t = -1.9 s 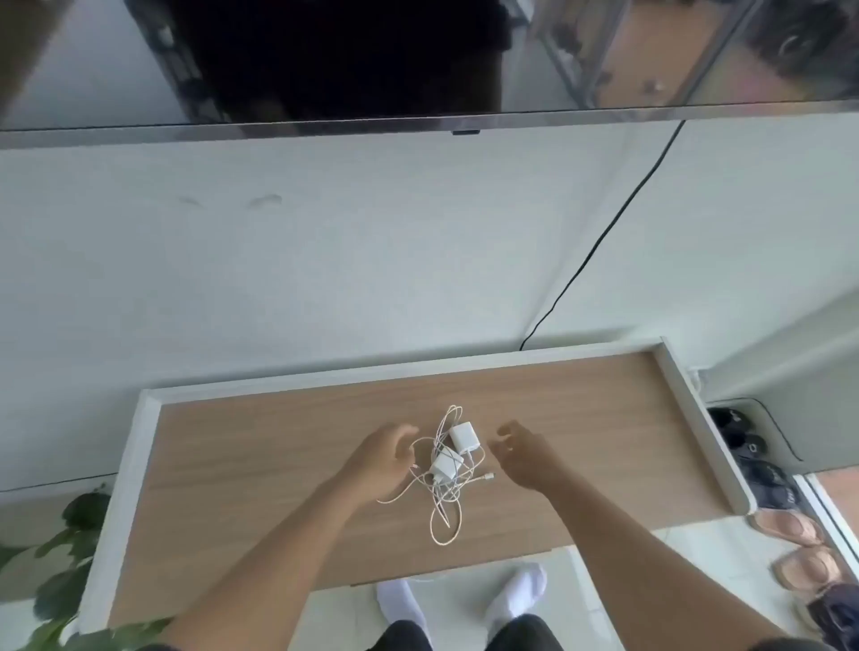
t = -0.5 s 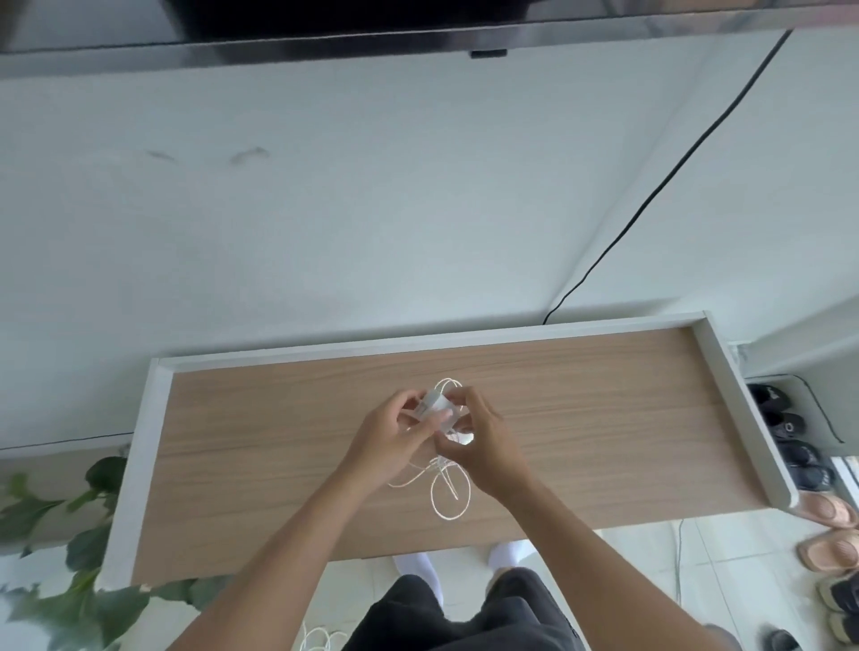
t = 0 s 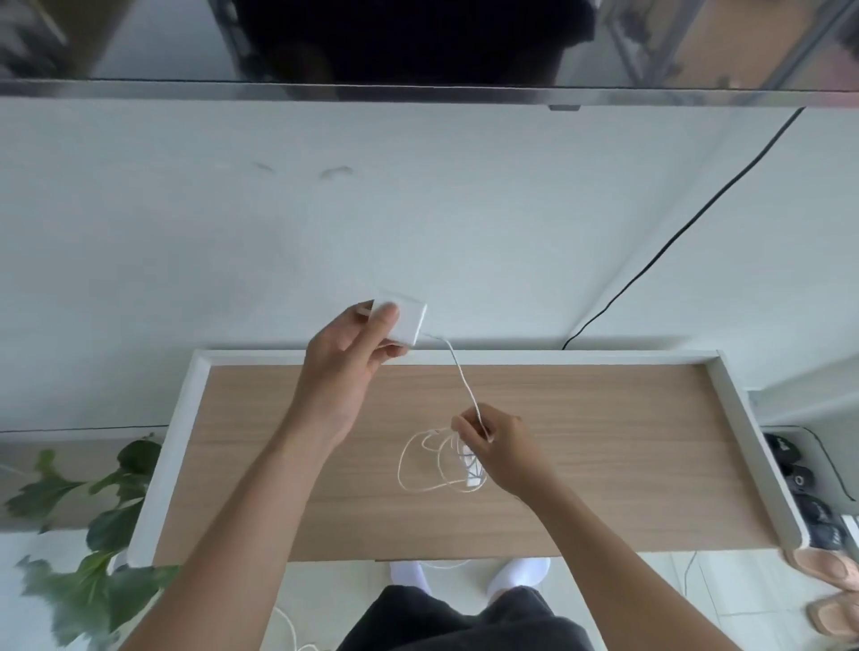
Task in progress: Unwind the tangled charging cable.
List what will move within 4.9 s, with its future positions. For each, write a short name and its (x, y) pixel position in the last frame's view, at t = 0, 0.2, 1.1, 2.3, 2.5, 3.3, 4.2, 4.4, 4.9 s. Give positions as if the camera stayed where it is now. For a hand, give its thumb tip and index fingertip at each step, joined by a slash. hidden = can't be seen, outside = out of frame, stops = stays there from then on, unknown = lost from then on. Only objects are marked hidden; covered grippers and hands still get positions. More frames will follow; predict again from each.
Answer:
white square charger with long cable: (400, 319) (364, 303) (315, 440) (276, 401) (264, 426) (296, 430) (310, 432) (360, 401) (308, 427)
left hand: (389, 313)/(400, 323) (348, 298)/(363, 303) (330, 434)/(340, 425) (272, 383)/(285, 367) (313, 397)/(338, 403) (394, 388)/(393, 398) (335, 368)/(326, 394) (366, 369)/(352, 359) (455, 355)/(453, 368)
right hand: (458, 423)/(465, 437) (470, 414)/(480, 439) (402, 450)/(397, 464) (412, 404)/(427, 419) (417, 393)/(413, 409) (452, 390)/(445, 398) (583, 362)/(601, 398) (543, 370)/(552, 392) (496, 365)/(497, 389)

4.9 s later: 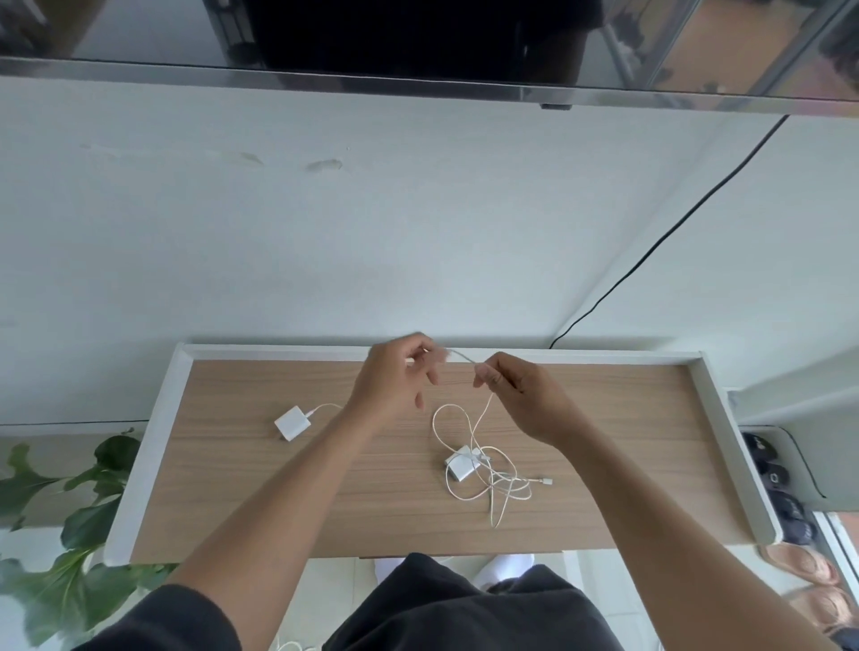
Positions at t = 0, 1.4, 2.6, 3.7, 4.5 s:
white square charger with long cable: (293, 423) (275, 425) (348, 382) (364, 394) (280, 428)
white rectangular charger with shorter cable: (463, 463) (463, 463) (462, 462) (428, 452) (411, 448)
left hand: (443, 352)/(440, 366) (397, 369)/(393, 372) (361, 364)/(341, 331) (366, 337)/(374, 353) (421, 356)/(428, 371)
right hand: (483, 363)/(484, 387) (455, 387)/(450, 401) (469, 390)/(459, 405) (470, 403)/(470, 408) (439, 404)/(443, 410)

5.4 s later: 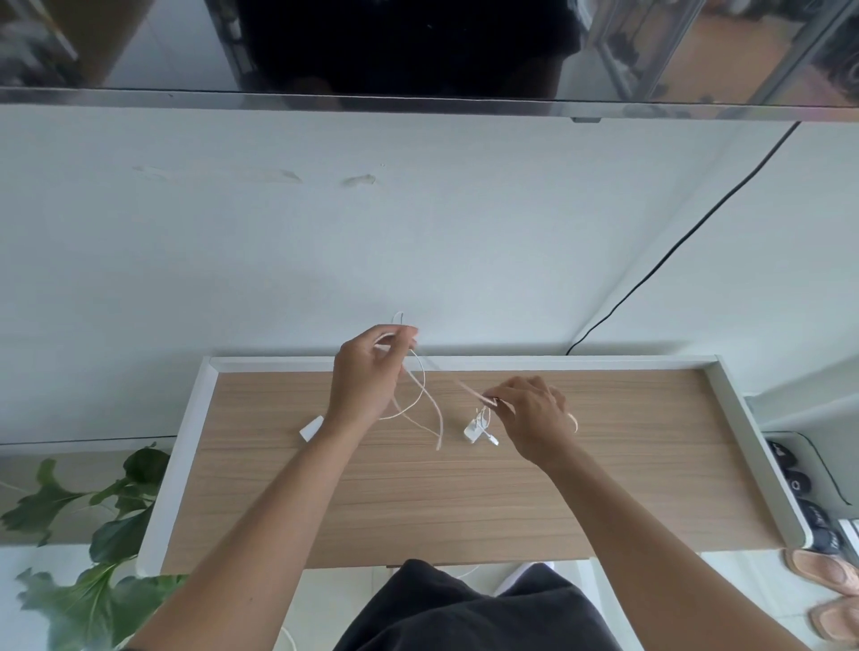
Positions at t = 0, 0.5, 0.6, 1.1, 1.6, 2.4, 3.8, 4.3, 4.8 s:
white square charger with long cable: (313, 430) (316, 433) (316, 433) (316, 432) (316, 433) (317, 433) (311, 425) (400, 408) (404, 402)
white rectangular charger with shorter cable: (476, 428) (484, 452) (477, 442) (461, 439) (450, 447) (447, 470) stops
left hand: (404, 330)/(413, 335) (454, 387)/(454, 392) (467, 396)/(460, 406) (442, 355)/(450, 369) (426, 343)/(436, 358) (439, 405)/(438, 424) (392, 409)/(387, 430) (397, 389)/(386, 407) (383, 389)/(384, 408)
right hand: (491, 400)/(482, 397) (472, 402)/(479, 406) (468, 397)/(474, 402) (487, 404)/(484, 405) (492, 398)/(488, 402) (490, 349)/(475, 361) (502, 340)/(493, 366) (482, 348)/(465, 358) (535, 346)/(525, 363)

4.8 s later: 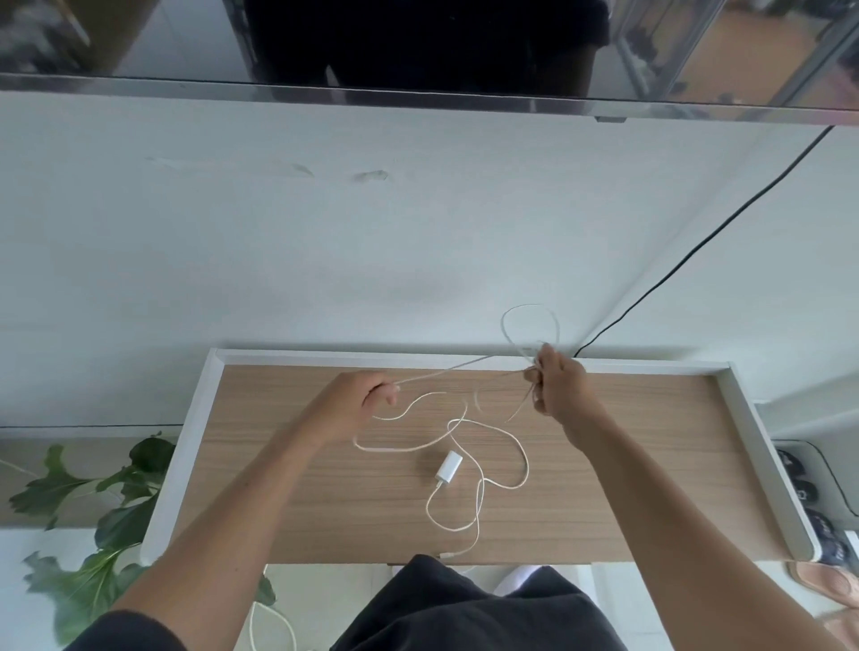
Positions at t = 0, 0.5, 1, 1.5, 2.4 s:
white square charger with long cable: (409, 400) (327, 428) (331, 427) stops
left hand: (389, 387)/(390, 407) (402, 333)/(395, 354) (525, 367)/(527, 371) (533, 402)/(534, 374) (466, 472)/(433, 454)
right hand: (545, 349)/(535, 366) (700, 372)/(683, 374) (720, 390)/(698, 396) (716, 410)/(720, 401) (585, 458)/(584, 444)

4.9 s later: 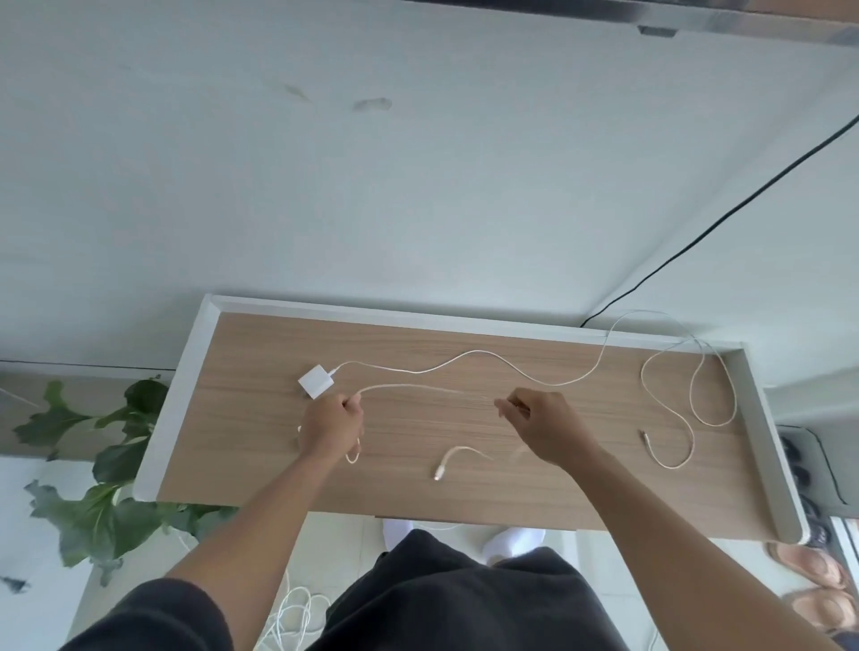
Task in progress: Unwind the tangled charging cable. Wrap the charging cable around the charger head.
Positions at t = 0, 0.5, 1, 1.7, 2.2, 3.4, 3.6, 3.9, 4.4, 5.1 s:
white square charger with long cable: (315, 381) (315, 381) (315, 381) (315, 381) (315, 381) (336, 356) (350, 333) (385, 303) (405, 302) (437, 387)
white rectangular charger with shorter cable: (311, 438) (338, 430) (349, 426) (326, 436) stops
left hand: (353, 396)/(355, 425) (499, 412)/(505, 391) (465, 375)/(461, 399) (365, 398)/(379, 395) (305, 414)/(305, 414) (341, 364)/(329, 364) (351, 346)/(339, 346) (381, 317)/(372, 318) (390, 302)/(396, 290) (428, 383)/(430, 363)
right hand: (501, 401)/(509, 418) (523, 409)/(513, 416) (583, 408)/(579, 412) (584, 427)/(589, 409) (422, 387)/(427, 369) (358, 357)/(359, 360) (363, 346)/(370, 350) (396, 327)/(384, 322) (424, 347)/(428, 357) (450, 344)/(452, 354)

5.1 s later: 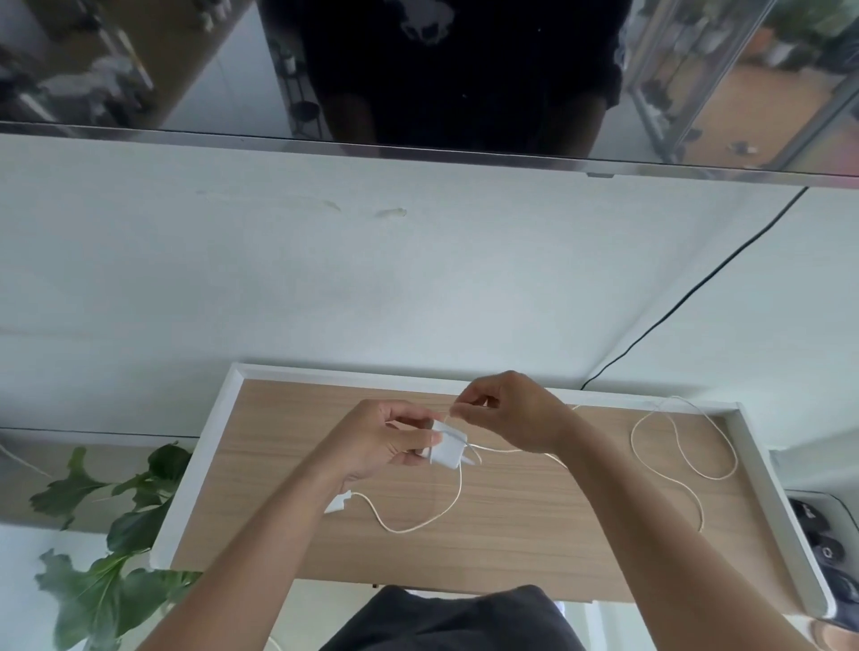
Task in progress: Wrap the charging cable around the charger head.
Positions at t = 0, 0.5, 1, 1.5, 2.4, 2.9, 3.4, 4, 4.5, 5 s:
white square charger with long cable: (447, 444) (423, 396) (435, 419) (432, 447) (432, 432) (434, 470) (418, 416) (433, 458) (425, 434) (415, 419)
left hand: (439, 440)/(440, 423) (409, 394)/(411, 389) (411, 410)/(426, 402) (424, 433)/(424, 425) (410, 415)/(427, 414) (432, 448)/(432, 439) (402, 407)/(402, 407) (418, 437)/(427, 433) (417, 421)/(411, 417) (403, 406)/(402, 408)
right hand: (458, 405)/(459, 414) (438, 415)/(428, 402) (442, 437)/(448, 434) (438, 411)/(432, 420) (440, 447)/(454, 451) (441, 421)/(438, 433) (433, 429)/(435, 433) (452, 429)/(450, 434) (443, 417)/(435, 418) (441, 416)/(420, 401)

